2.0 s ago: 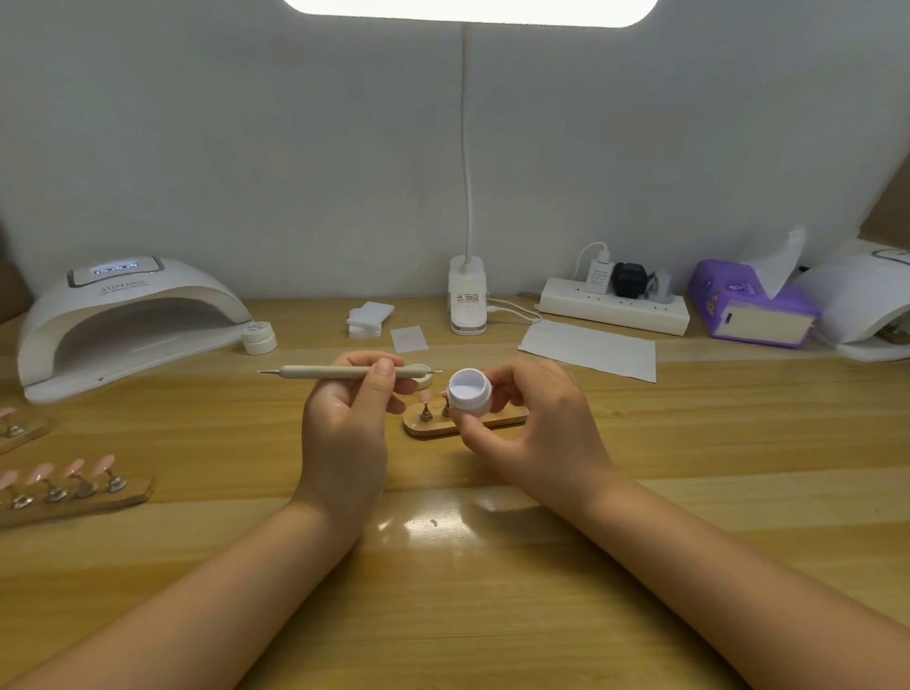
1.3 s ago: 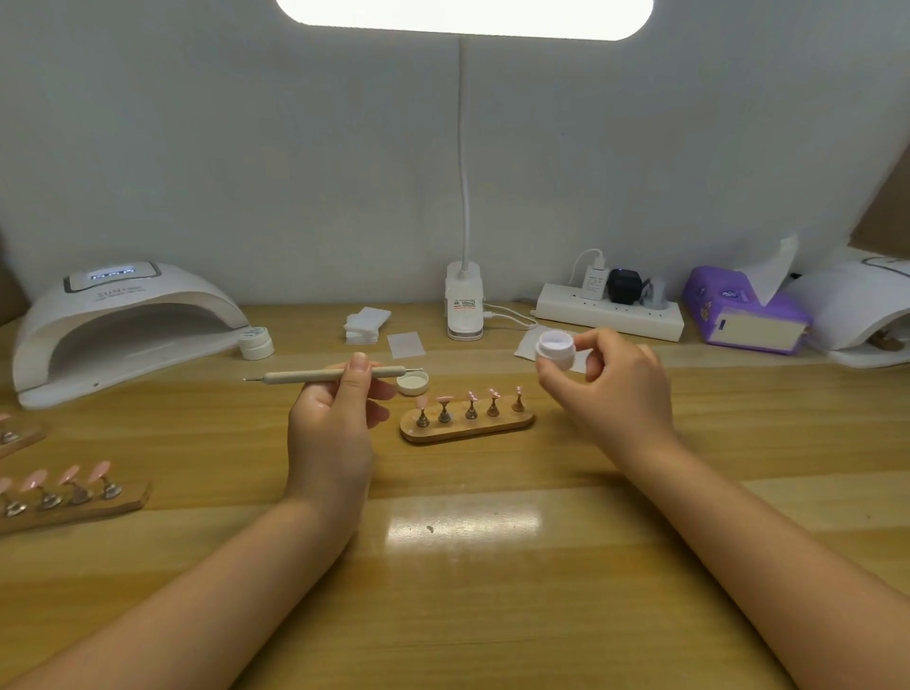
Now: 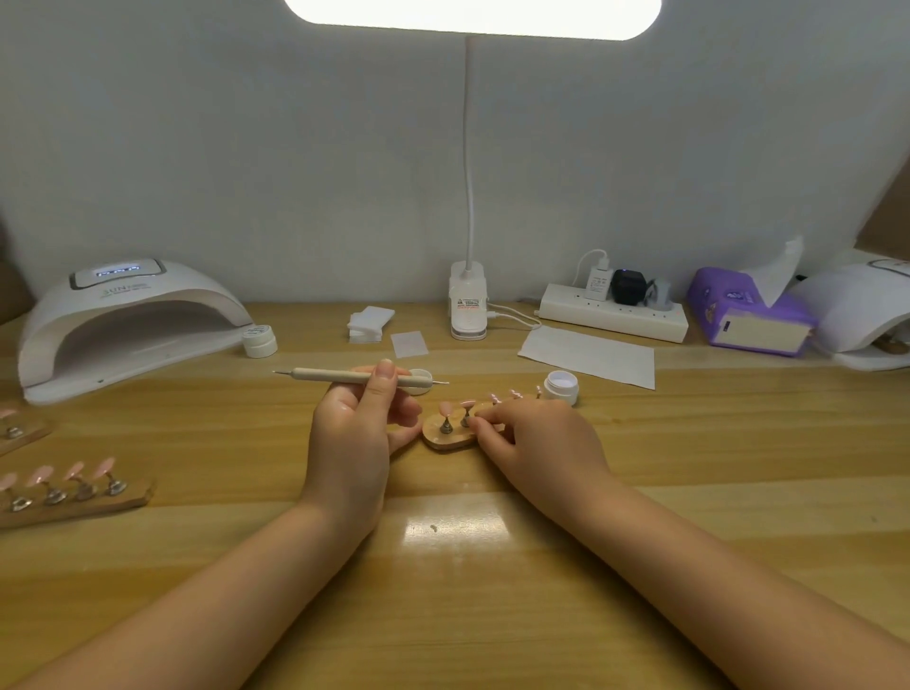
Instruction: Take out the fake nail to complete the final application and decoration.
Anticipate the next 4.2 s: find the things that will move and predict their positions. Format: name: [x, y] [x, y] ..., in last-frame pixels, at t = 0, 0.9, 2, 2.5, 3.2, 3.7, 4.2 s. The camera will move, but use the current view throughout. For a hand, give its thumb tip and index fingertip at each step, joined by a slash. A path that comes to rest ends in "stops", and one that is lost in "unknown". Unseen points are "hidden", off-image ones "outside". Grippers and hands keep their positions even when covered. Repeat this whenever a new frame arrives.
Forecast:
beige double-ended dotting tool: [361, 377] [358, 377] [367, 350] [373, 350] [374, 353] [374, 353] [365, 353]
narrow pink fake nail on metal holder: [468, 413] [470, 419] [481, 358] [472, 359] stops
left hand: [388, 361]/[416, 382] [379, 359]/[409, 382] [430, 333]/[443, 331] [435, 335]/[451, 335] [432, 342]/[449, 340] [432, 342]/[446, 344] [430, 337]/[445, 336]
right hand: [473, 411]/[470, 416] [474, 416]/[465, 417] [474, 370]/[474, 370] [469, 365]/[463, 364] stops

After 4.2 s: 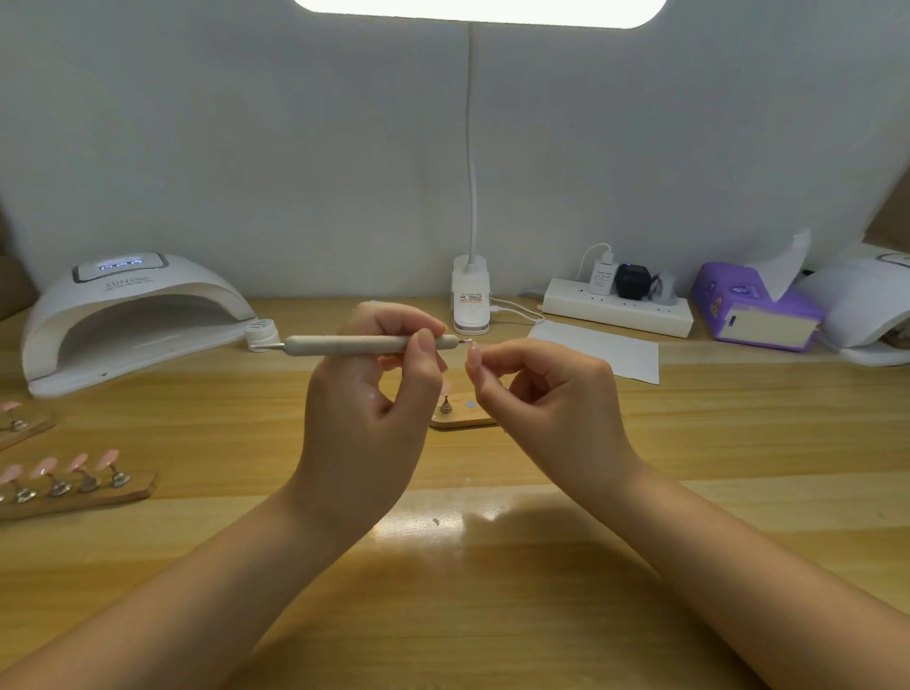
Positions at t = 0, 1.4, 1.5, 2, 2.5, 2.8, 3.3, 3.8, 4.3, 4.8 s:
beige double-ended dotting tool: [367, 344] [360, 328] [362, 327] [365, 326] [366, 328] [361, 327] [361, 331] [366, 334] [374, 364] [413, 396]
narrow pink fake nail on metal holder: [473, 351] [474, 353] [475, 353] [472, 355] [473, 356] [471, 356] [474, 357] [475, 357] [474, 366] [466, 397]
left hand: [432, 329]/[447, 328] [418, 311]/[431, 324] [415, 306]/[427, 326] [409, 313]/[427, 329] [411, 314]/[429, 329] [407, 310]/[428, 330] [406, 318]/[427, 334] [410, 326]/[432, 340] [415, 348]/[432, 331] [429, 387]/[434, 350]
right hand: [470, 360]/[464, 357] [470, 362]/[464, 356] [469, 361]/[463, 358] [467, 364]/[461, 361] [468, 367]/[460, 360] [468, 370]/[460, 365] [468, 368]/[460, 366] [470, 368]/[461, 363] [469, 377]/[466, 374] [463, 397]/[465, 407]

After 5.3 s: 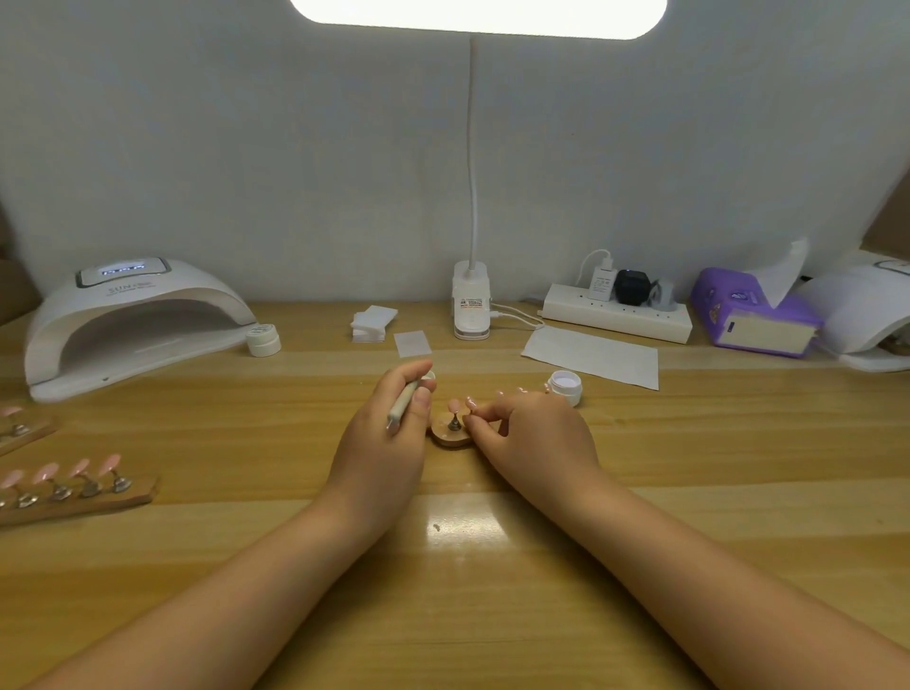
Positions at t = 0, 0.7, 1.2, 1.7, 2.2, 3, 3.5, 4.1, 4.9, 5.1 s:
beige double-ended dotting tool: [405, 398] [390, 391] [388, 389] [371, 347] [385, 328] [385, 324] [367, 331] [357, 321] [363, 333] [364, 341]
small open white gel jar: [564, 387] [564, 387] [565, 385] [554, 349] [482, 367] [480, 370] [484, 362] [489, 360] [576, 370] [577, 379]
left hand: [423, 386]/[440, 362] [414, 378]/[429, 351] [414, 379]/[432, 353] [404, 324]/[438, 321] [424, 322]/[439, 334] [423, 313]/[437, 330] [383, 311]/[418, 335] [371, 302]/[404, 315] [386, 322]/[413, 319] [383, 332]/[412, 328]
right hand: [467, 405]/[468, 413] [557, 391]/[589, 345] [551, 391]/[564, 377] [531, 362]/[562, 351] [465, 398]/[489, 360] [461, 404]/[486, 364] [463, 395]/[491, 357] [473, 387]/[495, 357] [562, 371]/[582, 366] [562, 378]/[584, 376]

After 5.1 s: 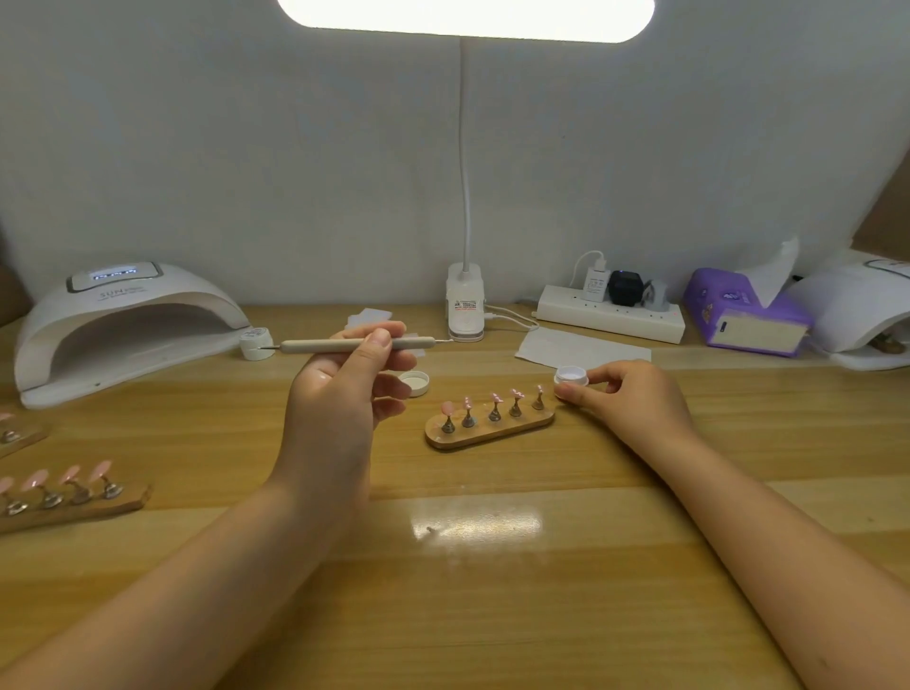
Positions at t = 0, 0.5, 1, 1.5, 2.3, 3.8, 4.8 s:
beige double-ended dotting tool: [355, 344] [352, 367] [345, 380] [352, 382] [365, 351] [366, 351] [357, 347]
narrow pink fake nail on metal holder: [468, 411] [468, 411] [466, 408] [462, 414] [470, 353] stops
left hand: [375, 335]/[404, 331] [370, 354]/[395, 351] [365, 367]/[387, 365] [368, 370]/[390, 367] [409, 334]/[428, 336] [411, 337]/[431, 338] [403, 333]/[423, 335]
right hand: [556, 379]/[578, 377] [555, 337]/[572, 343] [464, 412]/[469, 417] [461, 408]/[454, 412] [467, 361]/[462, 356] stops

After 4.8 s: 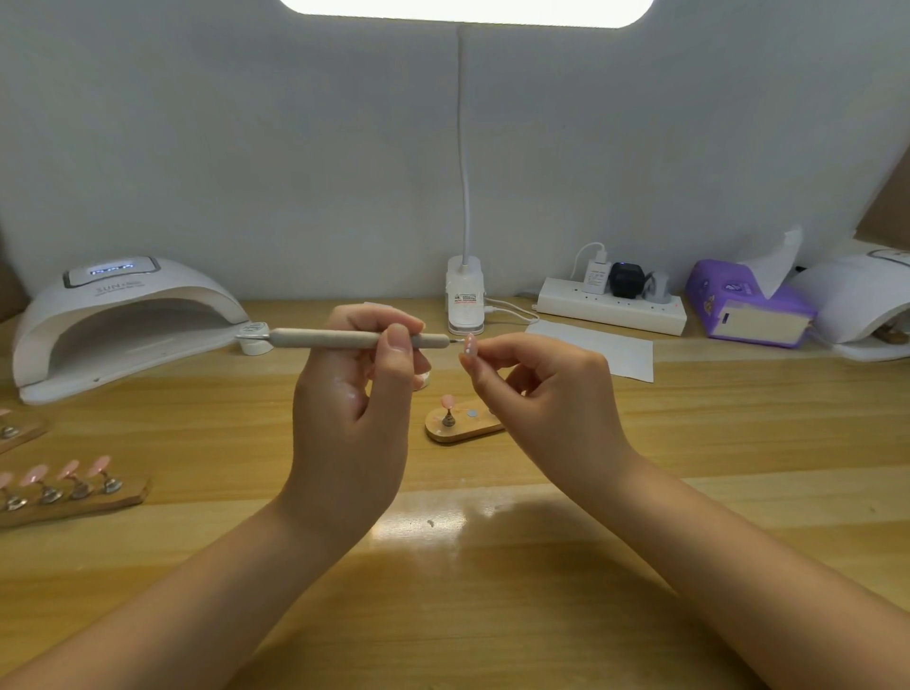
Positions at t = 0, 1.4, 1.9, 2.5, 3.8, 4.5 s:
beige double-ended dotting tool: [354, 339] [359, 338] [346, 333] [348, 371] [360, 374] [349, 336]
narrow pink fake nail on metal holder: [469, 346] [462, 353] [462, 354] [471, 391] [472, 405] [472, 405]
wide pink fake nail on metal holder: [448, 408] [448, 408] [448, 408] [448, 408] [447, 406] [476, 359]
left hand: [401, 324]/[421, 326] [404, 322]/[424, 323] [390, 316]/[411, 313] [379, 357]/[396, 351] [388, 361]/[406, 357] [393, 322]/[410, 328]
right hand: [467, 351]/[458, 347] [466, 356]/[454, 352] [462, 363]/[454, 357] [471, 392]/[466, 396] [445, 407]/[444, 410] [472, 369]/[466, 369]

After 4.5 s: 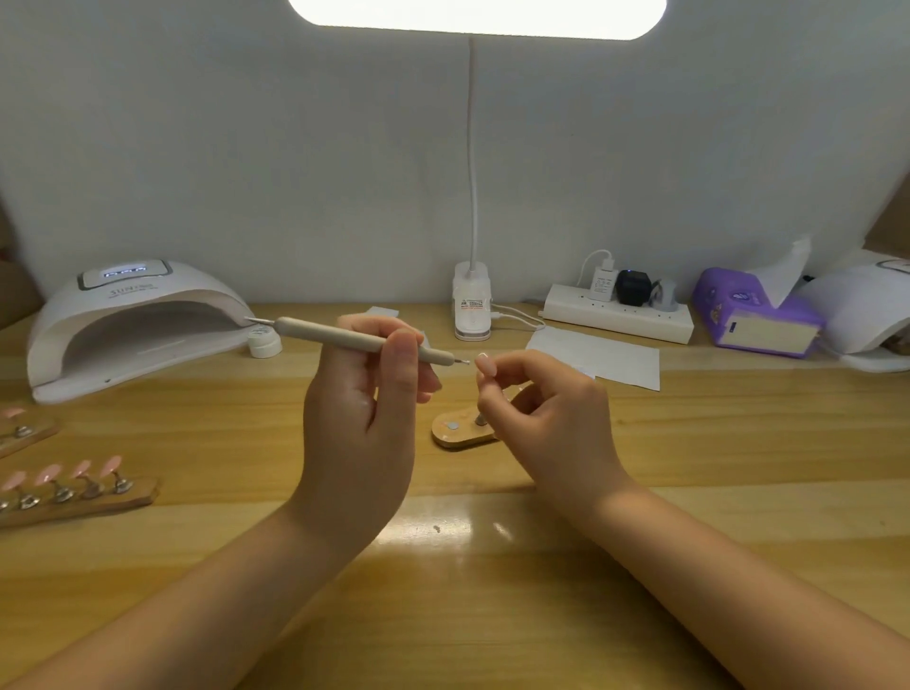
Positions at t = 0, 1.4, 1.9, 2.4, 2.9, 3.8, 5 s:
beige double-ended dotting tool: [361, 341] [369, 343] [372, 345] [376, 346] [375, 346] [376, 356] [383, 398]
wide pink fake nail on metal holder: [485, 366] [472, 369] [471, 368] [471, 369] [469, 369] [479, 364] [464, 398]
left hand: [404, 328]/[421, 335] [418, 330]/[436, 338] [419, 334]/[433, 341] [421, 336]/[435, 342] [419, 336]/[434, 343] [413, 338]/[439, 322] [433, 381]/[446, 384]
right hand: [479, 375]/[474, 375] [467, 374]/[459, 370] [467, 376]/[459, 370] [468, 373]/[459, 368] [467, 375]/[459, 368] [476, 372]/[467, 374] [463, 406]/[456, 400]

